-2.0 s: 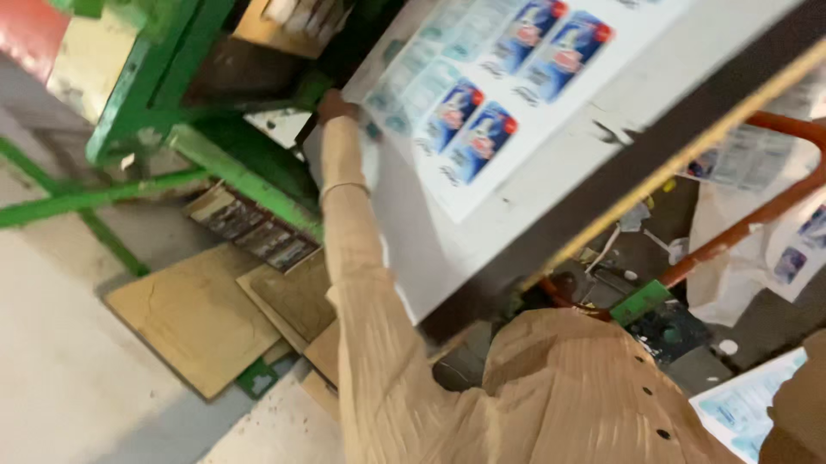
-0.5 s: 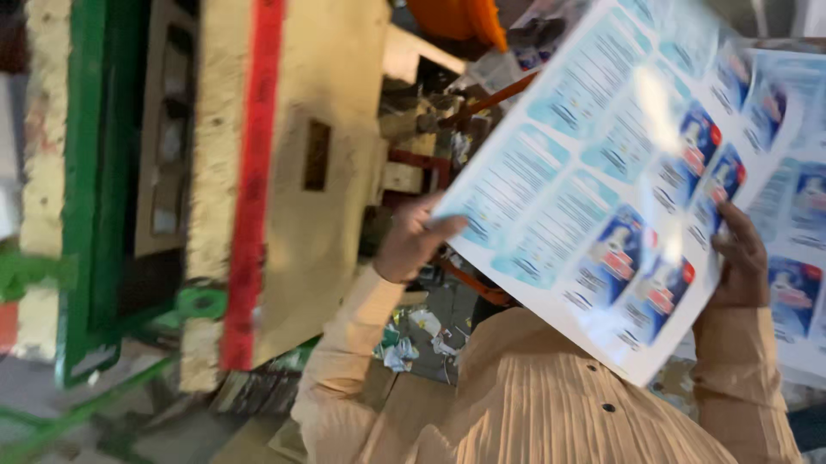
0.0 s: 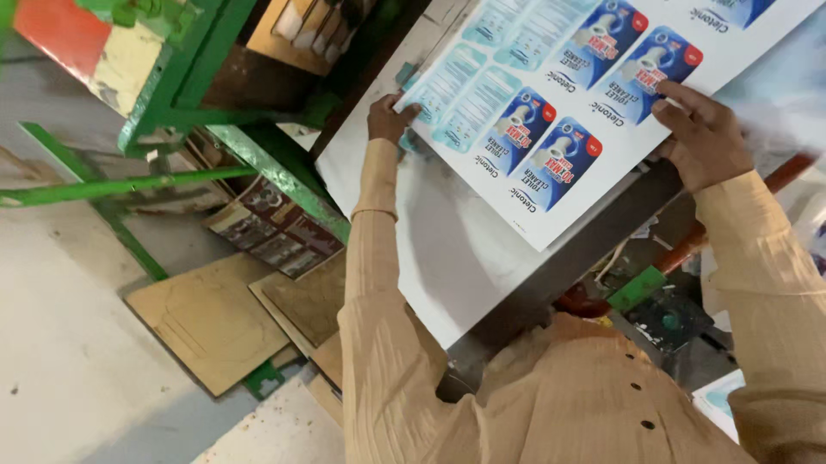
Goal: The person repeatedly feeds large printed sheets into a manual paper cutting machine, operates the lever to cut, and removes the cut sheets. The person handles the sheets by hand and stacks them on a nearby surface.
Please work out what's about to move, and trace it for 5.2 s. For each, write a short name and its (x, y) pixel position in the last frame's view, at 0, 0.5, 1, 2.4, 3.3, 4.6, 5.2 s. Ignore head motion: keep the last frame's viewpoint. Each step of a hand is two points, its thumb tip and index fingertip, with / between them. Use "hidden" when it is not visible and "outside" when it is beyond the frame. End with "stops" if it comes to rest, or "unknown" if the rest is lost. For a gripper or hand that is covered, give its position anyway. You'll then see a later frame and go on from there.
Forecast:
printed label sheet: (581, 71) (479, 63) hidden (800, 30) hidden hidden hidden
printed label sheet: (719, 400) (719, 400) outside (573, 64) hidden (620, 36) hidden
printed label sheet: hidden hidden hidden (724, 381) outside (789, 226) (514, 19)
left hand: (423, 103)/(411, 95) (367, 70)/(346, 53) (605, 196)/(613, 184) (425, 99)/(416, 92) (593, 203)/(637, 94) (554, 174)/(556, 163) (387, 79)/(381, 81)
right hand: (663, 108)/(658, 87) (754, 262)/(785, 249) (719, 361)/(787, 359) (666, 118)/(668, 90) (705, 351)/(788, 351) outside (644, 127)/(645, 93)

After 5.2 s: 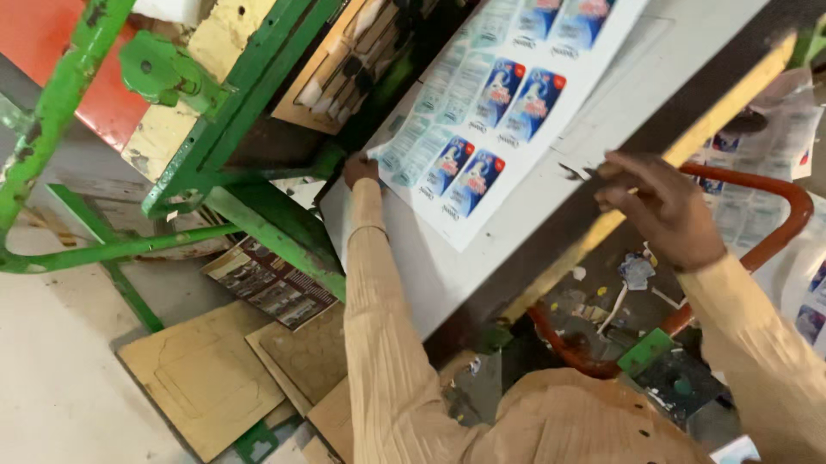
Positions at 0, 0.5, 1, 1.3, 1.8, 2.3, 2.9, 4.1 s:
printed label sheet: (490, 97) (468, 49) outside (584, 31) (540, 114) (516, 125) hidden hidden
printed label sheet: (785, 444) (785, 444) (785, 444) (785, 444) (785, 444) (785, 444) outside (603, 124)
left hand: (374, 148)/(369, 149) outside unknown
right hand: (616, 200)/(613, 168) (636, 320)/(629, 309) (576, 246)/(580, 212) (682, 159)/(794, 92) (675, 94)/(684, 58) (775, 230)/(781, 213) (699, 406)/(783, 435) (740, 233)/(750, 199)

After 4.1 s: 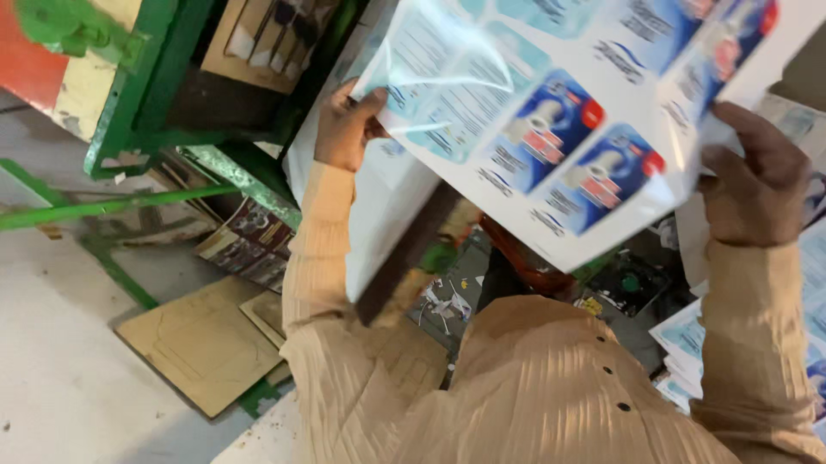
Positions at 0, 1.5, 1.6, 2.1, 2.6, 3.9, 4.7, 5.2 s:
printed label sheet: (690, 335) outside outside (728, 180) outside hidden (376, 17) (376, 17)
printed label sheet: hidden hidden hidden (649, 333) (649, 333) (825, 302) outside outside
left hand: (381, 93)/(387, 84) (675, 328)/(679, 330) (699, 360)/(701, 352) (552, 168)/(575, 144) (325, 59)/(315, 60) (598, 271)/(603, 272) (646, 292)/(626, 293) (741, 247)/(742, 263)
right hand: (711, 163)/(719, 129) (689, 319)/(723, 303) (729, 335)/(748, 318) (776, 287)/(792, 257) (515, 45)/(516, 13) (625, 282)/(685, 272) (658, 296)/(670, 293) (744, 303)/(749, 308)

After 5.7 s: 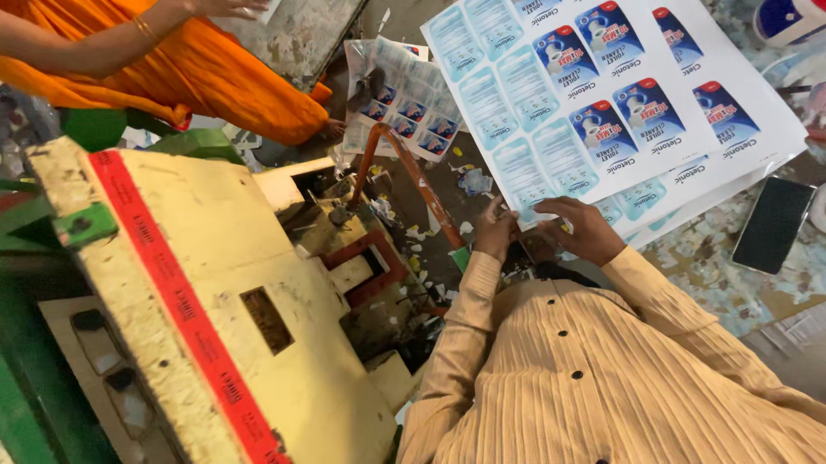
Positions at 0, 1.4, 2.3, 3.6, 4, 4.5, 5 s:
printed label sheet: (555, 84) (224, 339) (210, 391) (210, 391) (210, 391) hidden hidden
printed label sheet: (723, 110) (723, 110) (723, 110) (390, 185) (240, 279) (262, 300) hidden
printed label sheet: hidden hidden hidden (434, 262) (434, 262) (434, 262) (587, 81)
left hand: (517, 212)/(512, 192) (190, 443)/(168, 447) (185, 458)/(164, 462) (298, 343)/(309, 306) (241, 401)/(240, 402) (242, 423)/(241, 435) (269, 385)/(264, 358)
right hand: (543, 228)/(537, 208) (287, 263)/(268, 251) (562, 168)/(586, 111) (530, 141)/(507, 125) (301, 284)/(294, 270) (461, 180)/(455, 161) (555, 207)/(571, 150)

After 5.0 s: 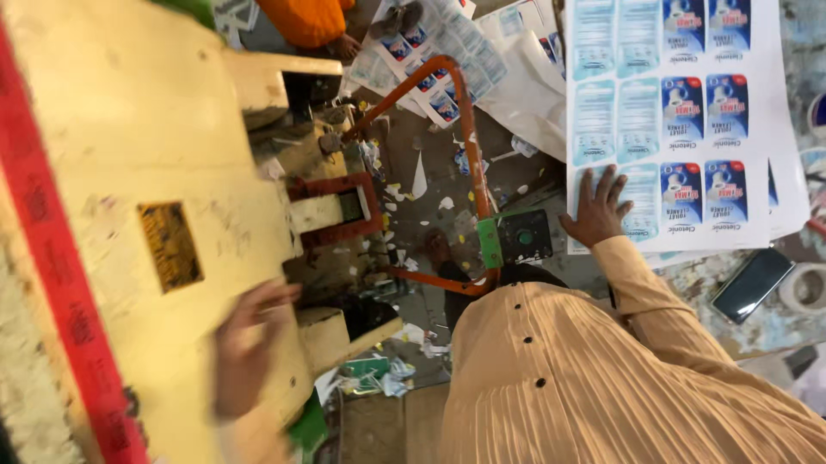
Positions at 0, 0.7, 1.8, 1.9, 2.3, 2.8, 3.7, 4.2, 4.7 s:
printed label sheet: (669, 116) (669, 124) (721, 89) (716, 108) (662, 82) (580, 78) (218, 217) (226, 204) hidden
printed label sheet: hidden hidden outside outside outside outside outside outside (628, 94)
left hand: (283, 310)/(280, 281) (553, 253)/(540, 266) (598, 179)/(591, 164) (579, 183)/(569, 172) (530, 198)/(530, 193) (443, 132)/(439, 113) (159, 298)/(150, 298) (183, 329)/(149, 341) (252, 295)/(245, 264)
right hand: (558, 216)/(590, 170) (564, 217)/(574, 215) (652, 198)/(673, 197) (624, 198)/(638, 200) (591, 224)/(591, 218) (590, 201)/(595, 185) (306, 154)/(289, 131) (499, 135)/(498, 125) (570, 188)/(592, 182)

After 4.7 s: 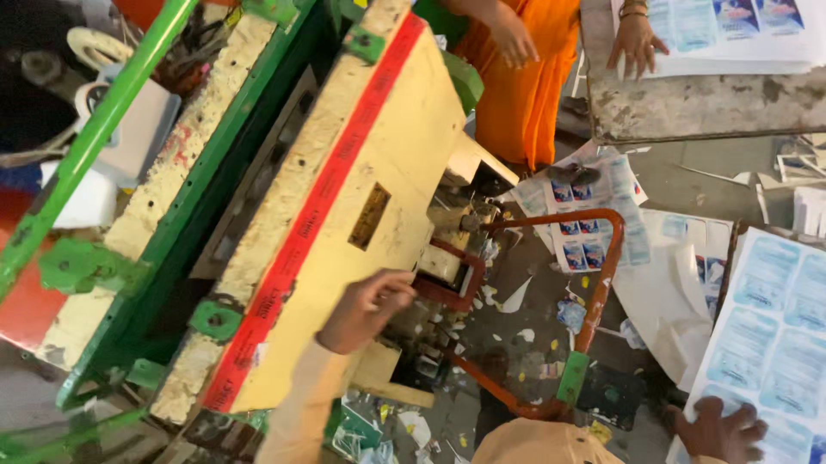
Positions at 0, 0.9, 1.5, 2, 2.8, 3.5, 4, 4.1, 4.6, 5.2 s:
printed label sheet: (768, 335) outside (412, 254) (355, 238) hidden hidden hidden hidden hidden hidden
printed label sheet: hidden (705, 398) (705, 398) (705, 398) outside (549, 246) (405, 230) (390, 237) hidden hidden
printed label sheet: hidden hidden hidden hidden (715, 437) (715, 437) (715, 437) (715, 437) (715, 437) outside
left hand: (405, 298)/(408, 278) (713, 365)/(722, 332) (351, 270)/(341, 268) (295, 276)/(276, 264) (664, 394)/(648, 338) (399, 240)/(403, 232) (323, 275)/(310, 272) (314, 280)/(303, 279) (256, 237)/(254, 220) (616, 392)/(619, 393)
right hand: (670, 395)/(696, 404) (803, 399)/(795, 379) (511, 254)/(505, 236) (667, 324)/(673, 312) (751, 432)/(800, 431) (637, 304)/(637, 284) (482, 253)/(475, 233) (494, 259)/(492, 239) (684, 392)/(773, 389) (659, 430)/(714, 414)

